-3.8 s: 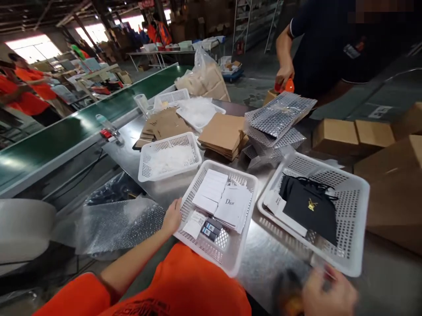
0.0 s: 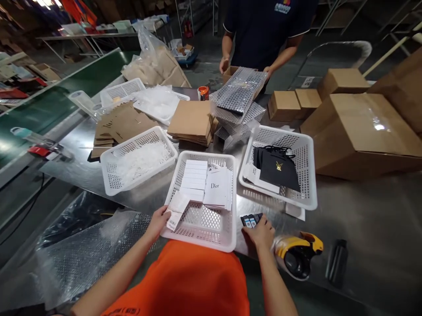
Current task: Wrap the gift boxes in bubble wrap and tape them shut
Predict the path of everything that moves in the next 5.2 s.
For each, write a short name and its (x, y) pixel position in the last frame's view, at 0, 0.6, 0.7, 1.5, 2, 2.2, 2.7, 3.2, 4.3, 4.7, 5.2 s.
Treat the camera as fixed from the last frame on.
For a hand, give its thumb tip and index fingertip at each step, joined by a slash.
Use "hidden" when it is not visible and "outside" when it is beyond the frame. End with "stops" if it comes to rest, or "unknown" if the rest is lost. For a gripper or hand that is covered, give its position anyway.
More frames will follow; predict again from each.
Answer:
bunch of small dark cosmetic boxes: (252, 221) (258, 246) (257, 245) (248, 234) (258, 226) (258, 230) (251, 223) (254, 222) (252, 225) (256, 228) (255, 226)
folded strip of shipping labels: (176, 211) (205, 222) (204, 222) (195, 220) (195, 219) (195, 220) (191, 220) (184, 218) (155, 201) (185, 211) (225, 225)
white basket with Dior bags and white boxes: (201, 199) (201, 199) (201, 199) (201, 199) (201, 199) (201, 199) (201, 199) (201, 199) (193, 190) (190, 188) (190, 188)
left hand: (173, 213)/(175, 210) (201, 222)/(202, 216) (201, 222)/(202, 216) (194, 222)/(195, 216) (194, 221)/(194, 216) (194, 222)/(195, 215) (191, 222)/(192, 214) (183, 221)/(183, 216) (156, 201)/(155, 203) (182, 212)/(183, 209) (219, 230)/(218, 212)
right hand: (246, 225)/(261, 215) (259, 264)/(238, 228) unknown

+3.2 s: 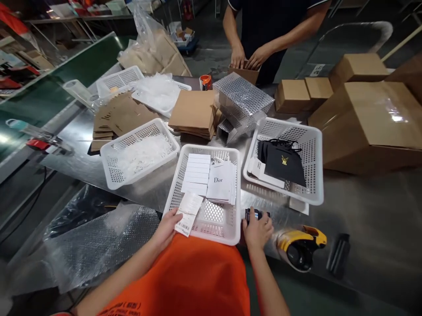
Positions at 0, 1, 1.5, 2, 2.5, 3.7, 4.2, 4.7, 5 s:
folded strip of shipping labels: (188, 213) (157, 195) (189, 206) (228, 219) (222, 211) stops
white basket with Dior bags and white boxes: (204, 193) (197, 185) (195, 183) stops
left hand: (187, 216)/(186, 211) (159, 195)/(157, 198) (186, 207)/(186, 204) (221, 224)/(220, 206) (223, 227)/(225, 212) (253, 226)/(252, 221) (239, 221)/(246, 203) stops

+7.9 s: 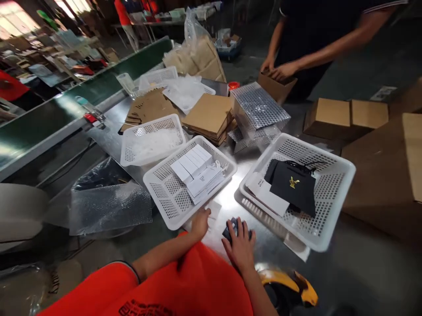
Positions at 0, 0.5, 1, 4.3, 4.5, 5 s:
bunch of small dark cosmetic boxes: (236, 232) (229, 232) (217, 232) stops
folded strip of shipping labels: (211, 213) (210, 238) (165, 196) (152, 160) (164, 167) (146, 186)
left hand: (205, 221)/(212, 216) (211, 229)/(216, 216) (163, 193)/(160, 201) (157, 155)/(155, 162) (161, 157)/(159, 167) (132, 141)/(130, 144)

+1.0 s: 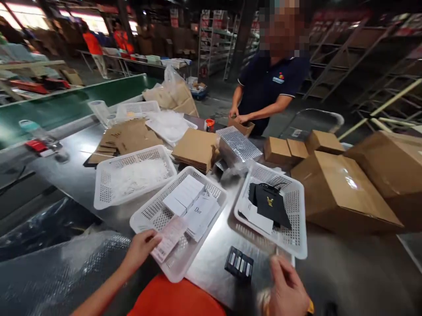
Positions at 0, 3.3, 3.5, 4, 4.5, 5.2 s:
folded strip of shipping labels: (169, 239) (176, 202) (189, 207) (172, 231) (173, 216) (222, 224)
left hand: (164, 235)/(158, 246) (168, 195)/(161, 201) (181, 198)/(171, 207) (149, 184)/(139, 186) (124, 180)/(153, 186) (139, 240)/(155, 208)

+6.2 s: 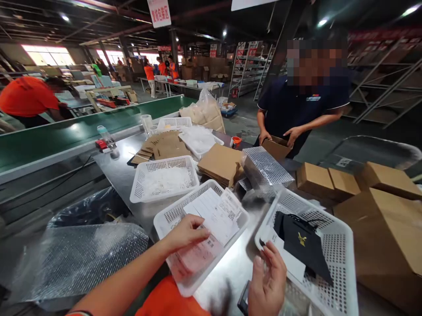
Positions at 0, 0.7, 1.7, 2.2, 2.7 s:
folded strip of shipping labels: (210, 230) (236, 265) (336, 314) (292, 282) (256, 296)
left hand: (215, 234)/(209, 241) (240, 269)/(239, 269) outside (192, 289)/(184, 275) (185, 302)/(189, 272)
right hand: (256, 258)/(261, 249) (267, 285)/(246, 272) (407, 272)/(416, 276) (421, 266)/outside (298, 249)/(281, 237)

